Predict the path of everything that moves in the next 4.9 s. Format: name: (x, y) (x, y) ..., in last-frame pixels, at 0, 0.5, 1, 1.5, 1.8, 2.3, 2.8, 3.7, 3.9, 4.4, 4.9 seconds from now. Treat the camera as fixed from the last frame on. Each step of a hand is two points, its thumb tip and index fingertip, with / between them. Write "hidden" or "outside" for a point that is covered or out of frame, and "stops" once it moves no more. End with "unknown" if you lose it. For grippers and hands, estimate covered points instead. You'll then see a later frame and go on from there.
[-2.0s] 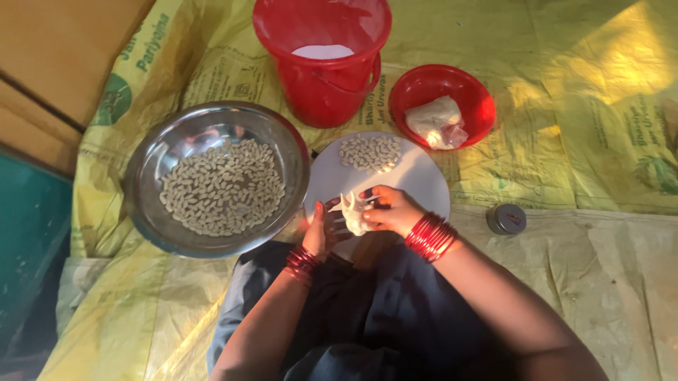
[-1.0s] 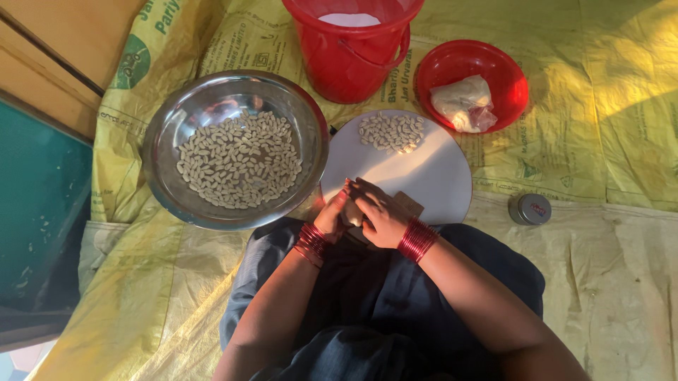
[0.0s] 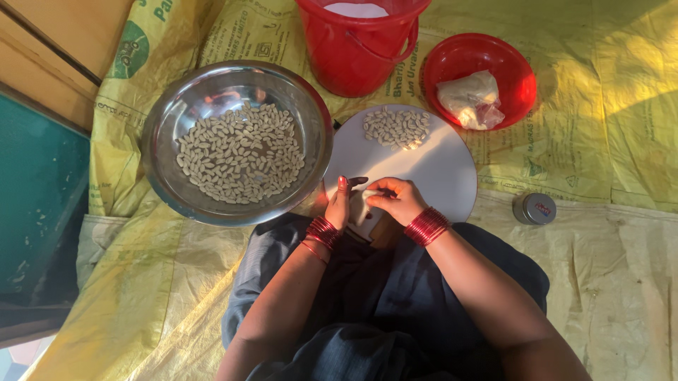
hand-sized lump of pale dough: (359, 205) (365, 197) (361, 210) (359, 208) (359, 209) (358, 210) (356, 207) (357, 206) (345, 198) stops
small rolled dough pellet: hidden hidden hidden hidden hidden hidden hidden (376, 199) (385, 187) (396, 175) (401, 166)
left hand: (341, 180)/(365, 183) (357, 187)/(364, 187) (365, 193)/(370, 200) (362, 194)/(369, 196) (367, 202)/(373, 198) (367, 197)/(371, 200) (367, 197)/(369, 197) (365, 202)/(369, 201) (352, 184)/(352, 187) stops
right hand: (369, 201)/(368, 192) (382, 199)/(375, 179) (375, 201)/(375, 196) (377, 208)/(370, 190) (377, 200)/(376, 195) (376, 206)/(370, 193) (373, 204)/(370, 192) (382, 197)/(379, 200) (396, 185)/(388, 189) (401, 175)/(393, 164) (408, 164)/(401, 158)

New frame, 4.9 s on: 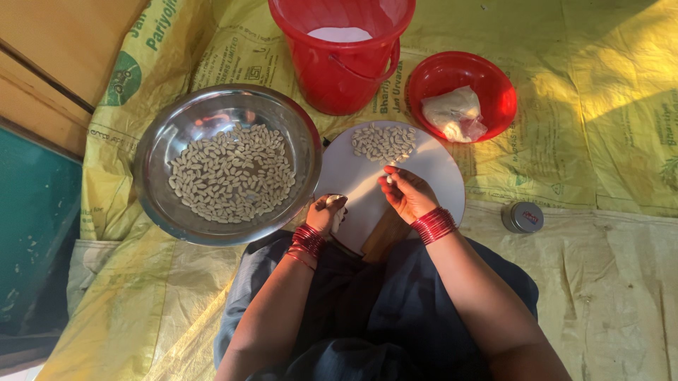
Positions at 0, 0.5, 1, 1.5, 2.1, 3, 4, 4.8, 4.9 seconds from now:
hand-sized lump of pale dough: (337, 213) (337, 212) (338, 211) (339, 213) (339, 213) (343, 215) (357, 230) (340, 208) (338, 207)
left hand: (343, 200)/(344, 201) (343, 200)/(344, 200) (345, 200)/(345, 200) (346, 201)/(345, 202) (345, 201)/(346, 202) (342, 191)/(353, 197) (365, 233)/(375, 224) (356, 207)/(352, 209) (354, 207)/(351, 208)
right hand: (395, 176)/(388, 171) (393, 180)/(387, 170) (399, 175)/(394, 180) (395, 176)/(383, 169) (392, 184)/(392, 176) (380, 191)/(377, 187) (377, 194)/(372, 188) (363, 205)/(360, 199) (364, 203)/(362, 199)

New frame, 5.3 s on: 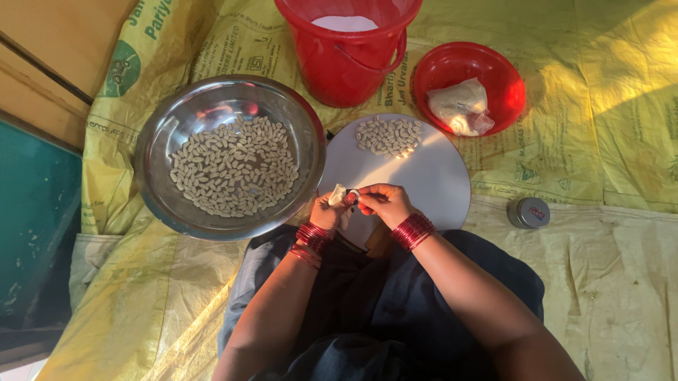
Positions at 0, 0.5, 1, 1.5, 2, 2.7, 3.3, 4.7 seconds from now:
hand-sized lump of pale dough: (339, 200) (343, 202) (341, 203) (343, 204) (343, 204) (352, 218) (355, 218) (341, 204)
left hand: (352, 196)/(351, 201) (355, 201)/(353, 193) (350, 196)/(351, 199) (355, 202)/(359, 198) (357, 199)/(355, 208) (357, 196)/(366, 203) (362, 210)/(367, 218) (356, 198)/(356, 192)
right hand: (363, 198)/(361, 194) (361, 205)/(358, 185) (385, 180)/(387, 174) (388, 196)/(388, 189) (392, 179)/(391, 181) (368, 199)/(364, 194) (372, 189)/(372, 186) (365, 196)/(363, 192)

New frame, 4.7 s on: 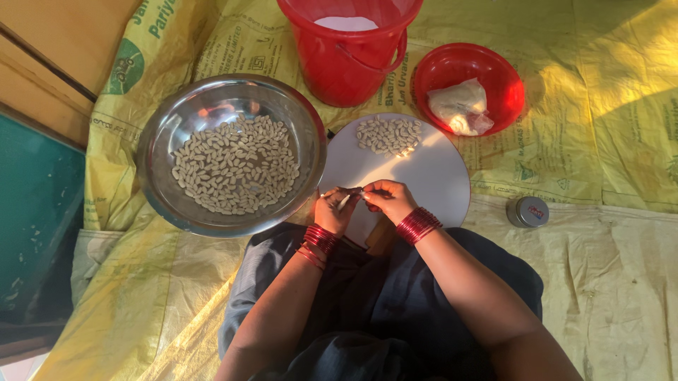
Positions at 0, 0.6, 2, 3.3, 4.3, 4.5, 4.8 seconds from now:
hand-sized lump of pale dough: (342, 203) (348, 211) (346, 210) (348, 213) (362, 233) (344, 209) (340, 202)
left hand: (358, 198)/(357, 192) (362, 201)/(363, 203) (360, 202)/(359, 203) (334, 186)/(358, 198) (372, 219)/(377, 218) (359, 202)/(358, 215) (356, 194)/(355, 202)
right hand: (367, 195)/(364, 191) (368, 201)/(368, 197) (367, 198)/(367, 199) (357, 205)/(359, 193) (384, 181)/(385, 178) (379, 184)/(381, 181) (364, 200)/(365, 195)

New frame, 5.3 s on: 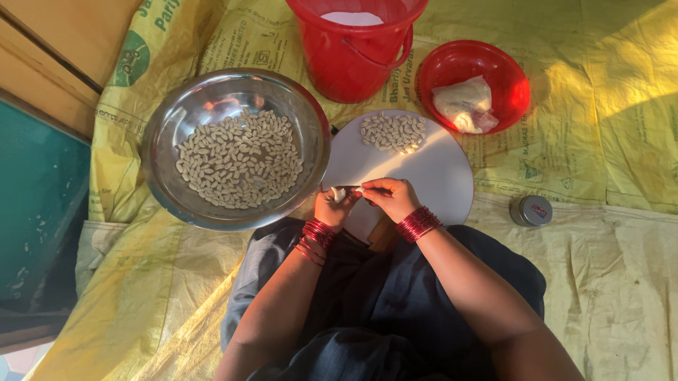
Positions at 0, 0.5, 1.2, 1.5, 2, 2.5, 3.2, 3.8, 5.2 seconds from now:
hand-sized lump of pale dough: (339, 197) (340, 199) (344, 203) (348, 208) (345, 207) (345, 206) (345, 206) (347, 210) (344, 212)
right hand: (366, 193)/(364, 186) (369, 192)/(366, 188) (364, 203)/(356, 182) (368, 201)/(370, 186) (404, 177)/(408, 170) (392, 184)/(400, 175) (400, 208)/(397, 203) (369, 203)/(367, 193) (404, 173)/(403, 169)

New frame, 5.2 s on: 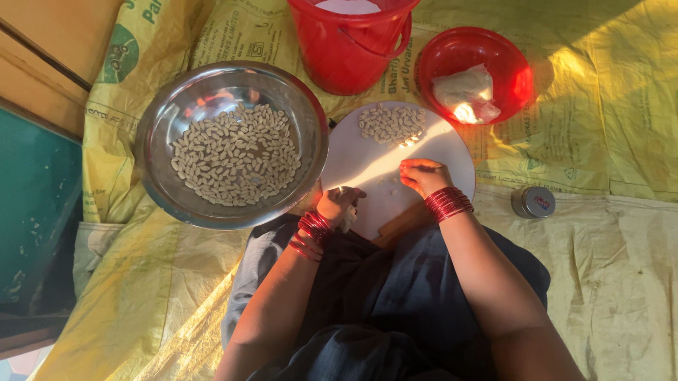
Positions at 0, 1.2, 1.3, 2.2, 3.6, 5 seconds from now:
hand-sized lump of pale dough: (344, 207) (345, 215) (346, 215) (351, 230) (346, 203) (348, 208)
left hand: (358, 189)/(364, 193) (346, 177)/(348, 207) (343, 177)/(355, 203) (369, 202)/(378, 214) (359, 189)/(359, 188) (352, 185)/(357, 194)
right hand: (406, 167)/(404, 163) (410, 193)/(404, 192) (408, 198)/(400, 195) (375, 184)/(374, 177) (368, 188)/(367, 184) (388, 166)/(386, 163)

